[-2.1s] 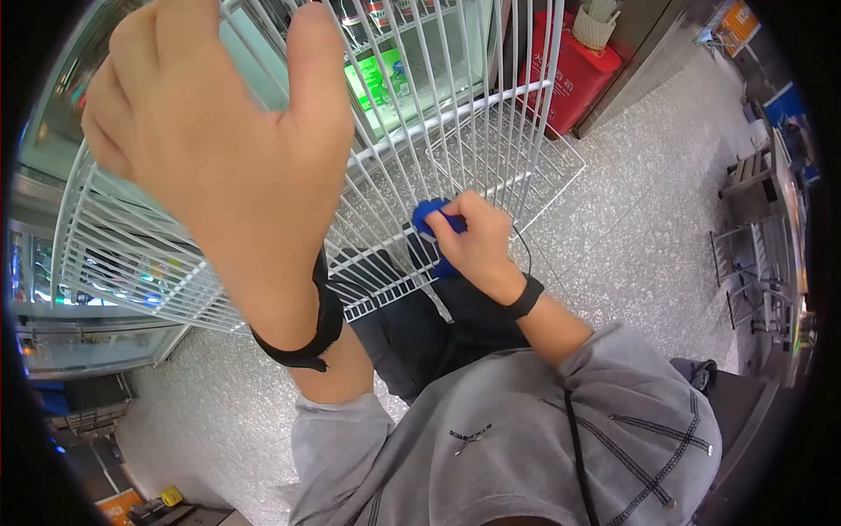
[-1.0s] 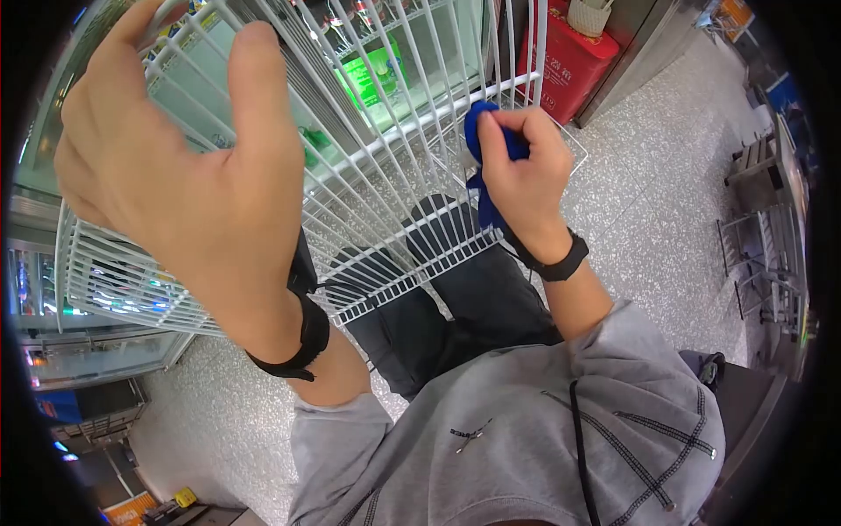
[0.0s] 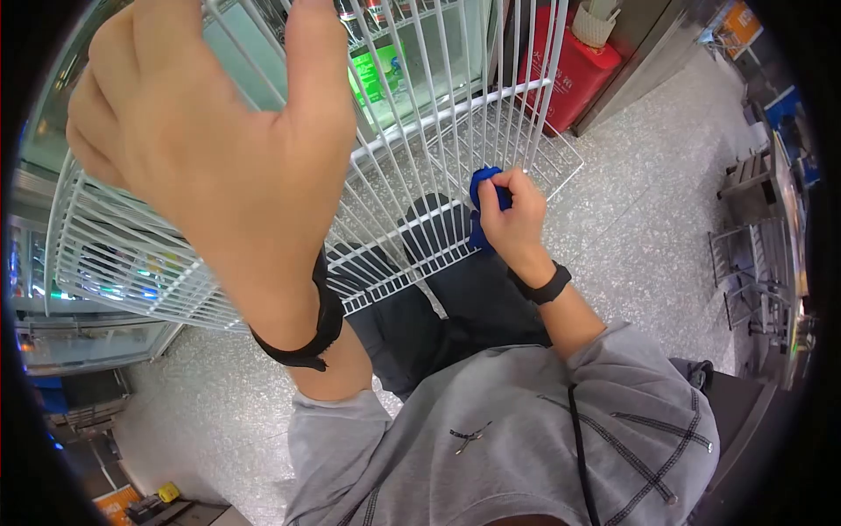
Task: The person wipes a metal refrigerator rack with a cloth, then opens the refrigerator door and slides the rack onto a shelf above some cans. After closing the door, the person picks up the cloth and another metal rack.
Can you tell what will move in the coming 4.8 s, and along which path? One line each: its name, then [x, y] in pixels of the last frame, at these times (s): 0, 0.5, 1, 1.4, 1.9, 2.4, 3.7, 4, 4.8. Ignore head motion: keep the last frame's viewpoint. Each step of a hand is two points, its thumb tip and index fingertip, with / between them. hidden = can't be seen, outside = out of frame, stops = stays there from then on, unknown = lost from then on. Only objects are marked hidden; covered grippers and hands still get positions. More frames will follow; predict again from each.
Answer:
large white wire rack: [313, 175] [289, 197] [293, 190] [290, 182] hidden hidden hidden hidden hidden
blue cloth: [485, 199] [484, 206] [486, 182] [483, 152] [505, 166] [470, 184] [470, 160] [463, 181] [460, 199]
right hand: [485, 178]/[495, 181] [485, 181]/[488, 189] [489, 160]/[498, 160] [484, 120]/[493, 122] [524, 126]/[534, 110] [468, 164]/[476, 166] [473, 125]/[479, 118] [467, 128]/[477, 144] [475, 135]/[478, 163]

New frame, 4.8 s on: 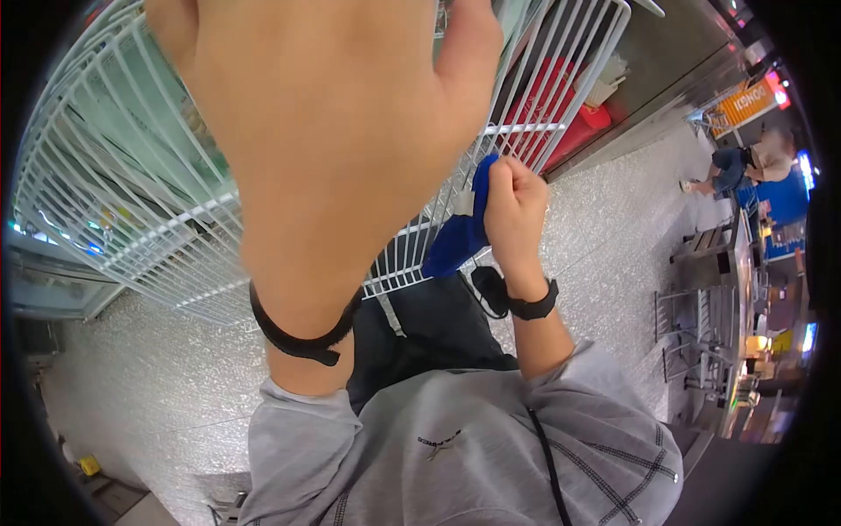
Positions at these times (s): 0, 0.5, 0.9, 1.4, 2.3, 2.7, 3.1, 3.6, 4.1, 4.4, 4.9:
blue cloth: [468, 220] [451, 245] [517, 189] [489, 205] [506, 197] [501, 199] [503, 178] [501, 185] [499, 199] [474, 248] [487, 187]
right hand: [498, 164]/[493, 190] [474, 202]/[471, 219] [608, 152]/[594, 144] [520, 166]/[526, 143] [538, 133]/[545, 142] [531, 130]/[535, 136] [542, 96]/[545, 101] [543, 106]/[547, 115] [536, 126]/[540, 138] [495, 202]/[499, 209] [476, 176]/[486, 174]

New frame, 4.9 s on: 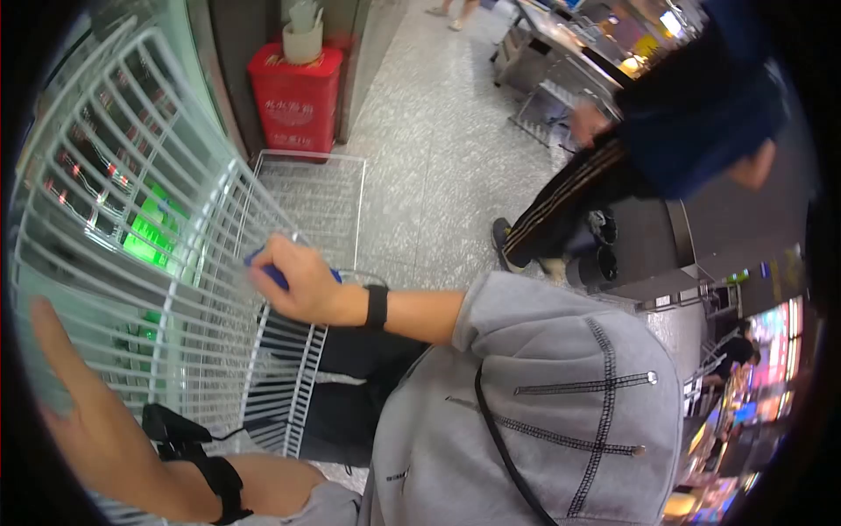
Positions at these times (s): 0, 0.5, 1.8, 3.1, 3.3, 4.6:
large white wire rack: [164, 342] [98, 314] [79, 401] [157, 491] [172, 500] [147, 484]
blue cloth: [272, 271] [266, 275] [276, 293] [304, 324] [238, 331] [229, 321]
right hand: [256, 274]/[260, 265] [250, 279]/[255, 269] [259, 287]/[264, 279] [282, 292]/[271, 281] [249, 332]/[210, 315] [237, 334]/[221, 331]

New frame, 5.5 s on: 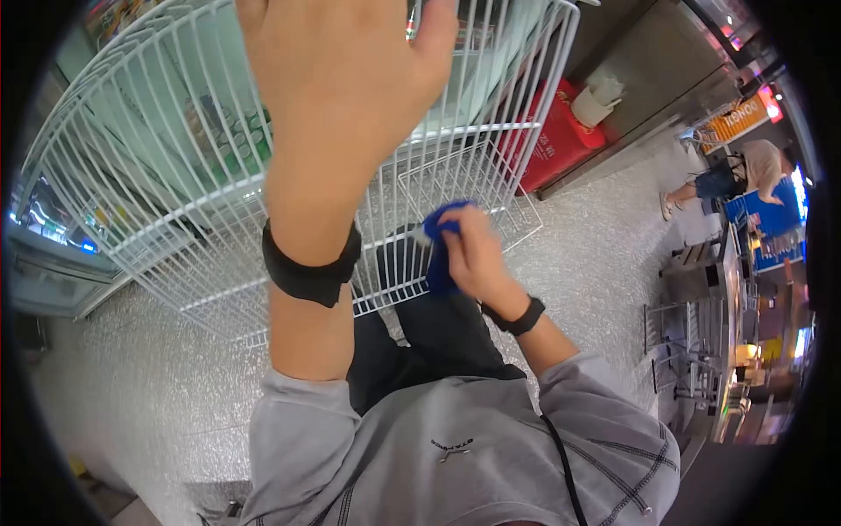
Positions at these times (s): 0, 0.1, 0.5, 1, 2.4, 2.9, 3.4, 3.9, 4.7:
large white wire rack: [309, 164] [308, 172] [319, 172] [327, 175] hidden hidden hidden [374, 145] [392, 142]
blue cloth: [440, 241] [443, 186] [433, 251] [418, 248] [417, 254] [418, 262] [513, 188] [470, 200] [470, 243]
left hand: outside outside [449, 9]/outside [469, 6]/outside unknown
right hand: [448, 231]/[447, 221] [443, 181]/[443, 168] [420, 273]/[411, 261] [414, 271]/[404, 259] [425, 217]/[422, 200] [411, 274]/[405, 261] [550, 152]/[554, 127] [470, 160]/[483, 167] [486, 205]/[492, 207]

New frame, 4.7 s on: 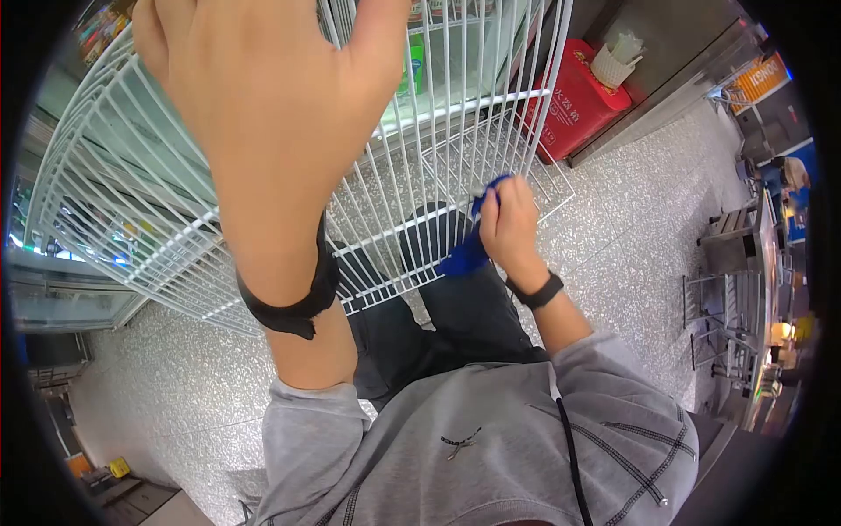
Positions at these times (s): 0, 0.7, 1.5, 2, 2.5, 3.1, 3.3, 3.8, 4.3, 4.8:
large white wire rack: [302, 160] [289, 182] [292, 192] [291, 192] [289, 192] [284, 199] [288, 197] [283, 207] [293, 200] [303, 193]
blue cloth: [476, 230] [475, 247] [436, 224] [438, 245] [439, 261] [432, 239] [430, 261] [419, 249] [500, 233] [558, 222]
right hand: [491, 187]/[497, 188] [486, 212]/[492, 208] [442, 226]/[446, 207] unknown

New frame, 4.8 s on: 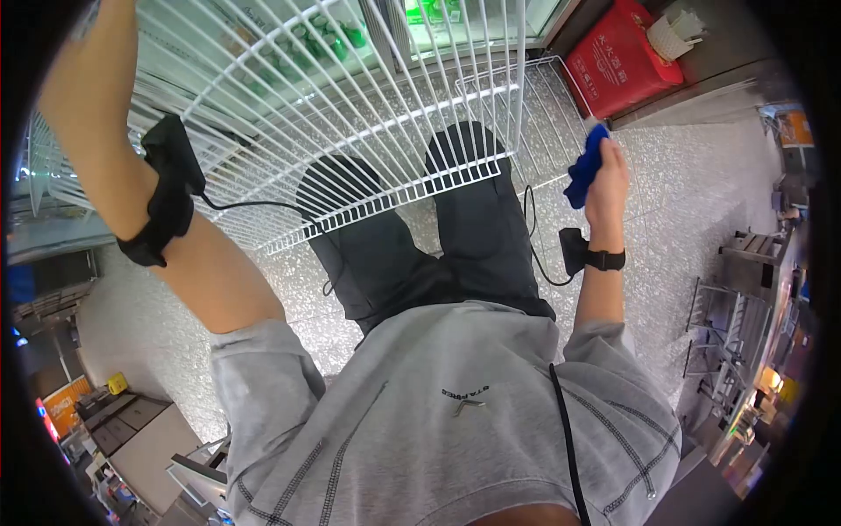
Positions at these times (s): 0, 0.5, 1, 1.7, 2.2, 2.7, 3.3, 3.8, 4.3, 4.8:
large white wire rack: [276, 59] [248, 59] [129, 74] [225, 35] [143, 180] [192, 191] [249, 166] [231, 180] [218, 189] [222, 171]
blue cloth: [586, 167] [517, 165] [560, 64] [743, 98] outside [605, 13] [700, 44] outside [562, 89] [562, 115]
right hand: [609, 140]/[600, 138] [502, 121]/[505, 130] outside/[635, 6] unknown

